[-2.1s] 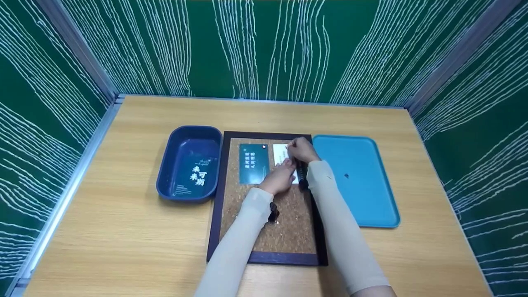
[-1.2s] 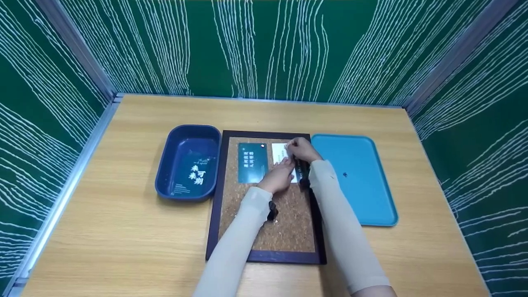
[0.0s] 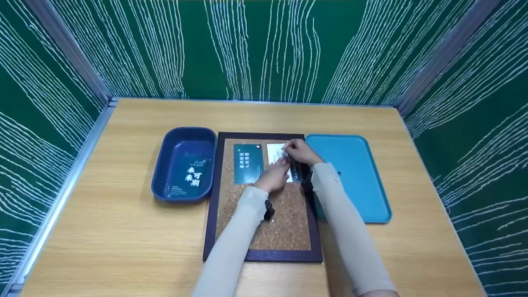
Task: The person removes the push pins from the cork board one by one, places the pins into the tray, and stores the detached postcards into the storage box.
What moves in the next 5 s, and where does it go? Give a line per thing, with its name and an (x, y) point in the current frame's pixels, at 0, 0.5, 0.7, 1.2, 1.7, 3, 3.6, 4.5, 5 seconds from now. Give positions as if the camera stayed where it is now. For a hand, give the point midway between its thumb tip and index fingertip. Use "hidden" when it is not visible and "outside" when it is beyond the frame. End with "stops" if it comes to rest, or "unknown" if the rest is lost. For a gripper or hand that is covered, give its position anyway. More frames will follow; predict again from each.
small metal push pin: (285, 150) (289, 149) (292, 148) (301, 149) (314, 150) (337, 160) (339, 161) (337, 171) (337, 171)
right hand: (294, 147) (300, 147) (302, 146) (314, 147) (327, 150) (350, 159) (351, 160) (355, 157) (355, 151)

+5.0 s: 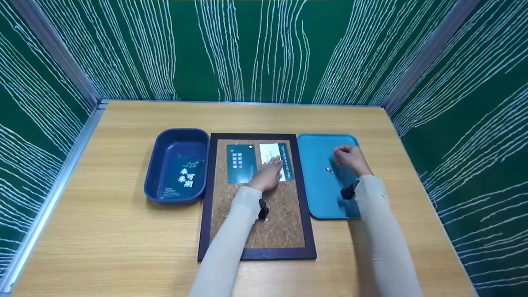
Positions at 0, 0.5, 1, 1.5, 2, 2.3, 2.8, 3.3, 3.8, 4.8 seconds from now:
right hand: (345, 149) (333, 143) (320, 143) (309, 144) (304, 146) (304, 146) (305, 145) (305, 146) (303, 147) (301, 147)

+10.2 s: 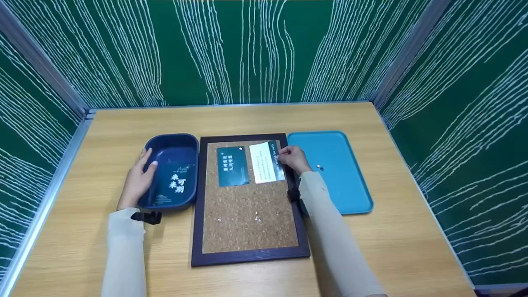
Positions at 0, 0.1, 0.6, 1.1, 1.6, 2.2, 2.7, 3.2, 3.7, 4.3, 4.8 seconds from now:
white and teal postcard: (266, 162) (267, 161) (267, 161) (266, 162) (266, 161) (267, 160) (267, 160) (262, 156) (248, 154) (224, 153) (206, 155)
left hand: (164, 152) (162, 154) (153, 157) (151, 162) stops
right hand: (288, 155) (288, 154) (288, 155) (288, 154) (289, 155) (289, 154) (290, 152) (285, 148) (272, 147) (250, 146) (232, 147)

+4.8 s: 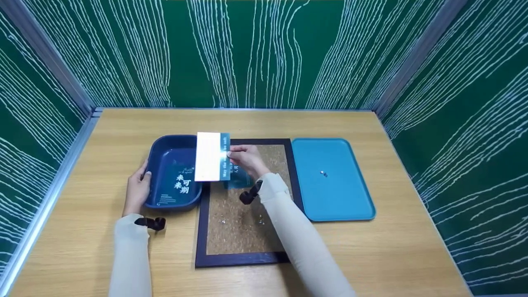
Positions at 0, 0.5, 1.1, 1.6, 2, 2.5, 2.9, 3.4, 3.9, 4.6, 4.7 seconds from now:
white and teal postcard: (213, 157) (198, 159) (186, 163) (182, 165) (180, 166) (180, 166) (179, 167) (178, 171) (178, 182) stops
right hand: (239, 150) (224, 153) (213, 156) (209, 157) (206, 158) stops

